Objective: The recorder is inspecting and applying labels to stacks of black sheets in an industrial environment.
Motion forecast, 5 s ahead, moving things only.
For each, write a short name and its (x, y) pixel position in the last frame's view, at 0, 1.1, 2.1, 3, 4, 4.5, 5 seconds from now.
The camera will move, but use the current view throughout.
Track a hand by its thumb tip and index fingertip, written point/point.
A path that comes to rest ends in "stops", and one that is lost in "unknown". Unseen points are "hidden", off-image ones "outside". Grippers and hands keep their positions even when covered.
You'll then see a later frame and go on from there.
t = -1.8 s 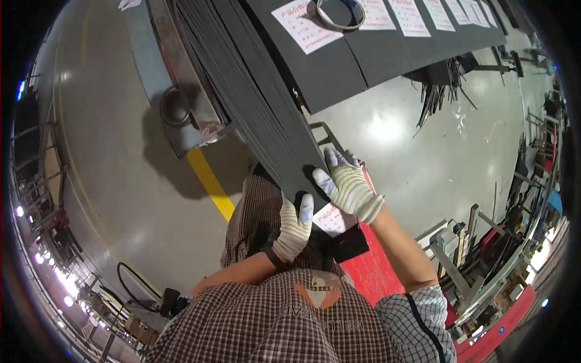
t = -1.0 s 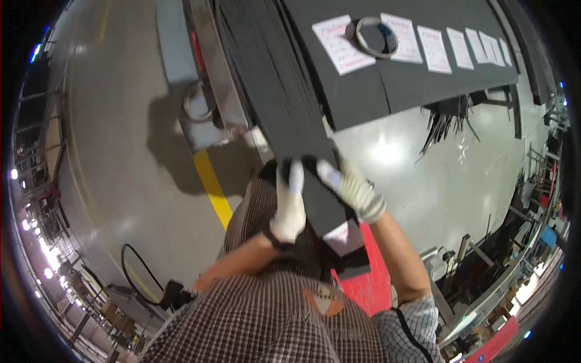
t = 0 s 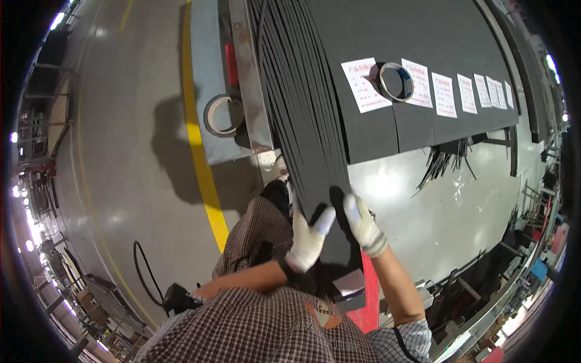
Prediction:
bundle of long black foam strips: (309, 132) (317, 138) (320, 157) stops
black tape roll with blue core: (394, 82) (394, 82) (361, 213) (354, 204) (368, 192) (384, 198) (331, 235)
left hand: (336, 209)/(314, 181) (335, 197)/(320, 184) (319, 249)/(307, 222) (321, 258)/(318, 259) (317, 227)/(323, 211) (346, 210)/(349, 190) (319, 238)/(317, 225)
right hand: (343, 201)/(346, 185) (345, 193)/(349, 185) (359, 240)/(368, 221) (353, 232)/(388, 204) (322, 235)/(364, 208) (324, 235)/(363, 209) (320, 242)/(358, 212)

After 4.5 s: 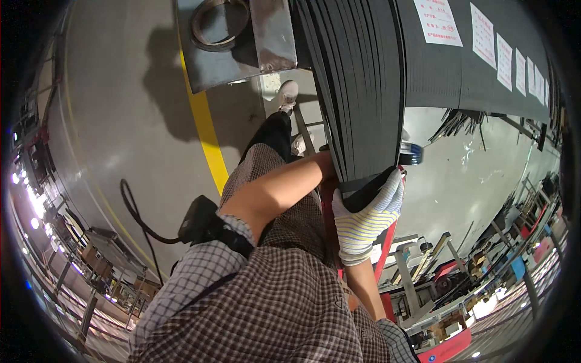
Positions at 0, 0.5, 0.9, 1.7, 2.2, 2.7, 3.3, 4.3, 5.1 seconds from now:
bundle of long black foam strips: (361, 95) (364, 92) (349, 86) (348, 73) (355, 76) (336, 78) (344, 83) (357, 82) (363, 84)
black tape roll with blue core: (410, 153) (361, 200) (433, 177) (478, 38) stops
left hand: (362, 157)/(368, 134) (339, 195)/(338, 178) (365, 185)/(356, 157) (348, 157)/(334, 130) (354, 175)/(331, 137) (339, 179)/(330, 148) (352, 184)/(333, 151) (347, 190)/(331, 159) (357, 179)/(323, 139)
right hand: (342, 189)/(399, 168) (341, 204)/(397, 174) (382, 192)/(384, 183) (438, 106)/(445, 91) (382, 156)/(381, 140) (367, 167)/(375, 138) (374, 152)/(376, 142) (387, 151)/(380, 141) (393, 156)/(384, 141)

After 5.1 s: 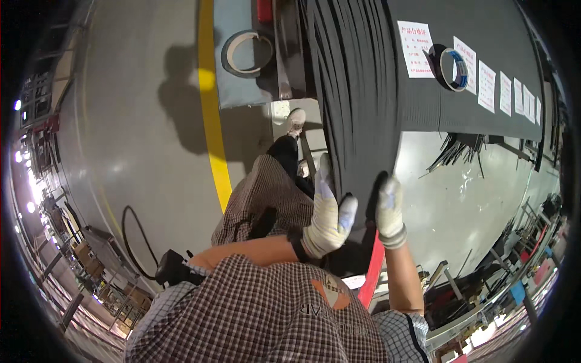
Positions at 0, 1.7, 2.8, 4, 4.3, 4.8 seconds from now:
bundle of long black foam strips: (360, 113) (349, 112) (348, 112) (344, 114) (353, 112) (354, 112)
left hand: (351, 191)/(325, 156) (347, 170)/(346, 152) (330, 190)/(313, 154) (340, 179)/(336, 154) (359, 154)/(334, 119) (341, 167)/(311, 130)
right hand: (383, 175)/(377, 163) (368, 165)/(373, 151) (370, 172)/(374, 160) (353, 179)/(367, 149) (350, 179)/(361, 151) (364, 176)/(372, 154)

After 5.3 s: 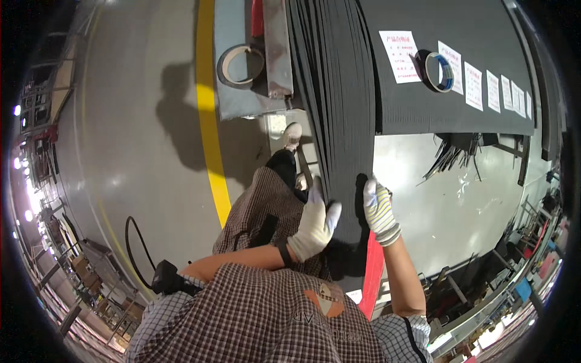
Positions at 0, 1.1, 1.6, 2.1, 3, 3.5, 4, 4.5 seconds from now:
bundle of long black foam strips: (341, 120) (357, 125) (350, 125) (344, 123) (346, 122) (348, 122) (344, 122) (343, 125)
left hand: (341, 204)/(322, 176) (343, 208)/(331, 186) (332, 184)/(324, 166) (327, 169)/(318, 149) (345, 178)/(336, 160) (351, 168)/(328, 143) (347, 177)/(335, 156) (338, 213)/(335, 190)
right hand: (364, 183)/(370, 171) (384, 197)/(382, 193) (373, 177)/(369, 173) (367, 165)/(367, 159) (367, 178)/(370, 165) (365, 166)/(368, 155) (361, 173)/(363, 154) (368, 185)/(369, 169)

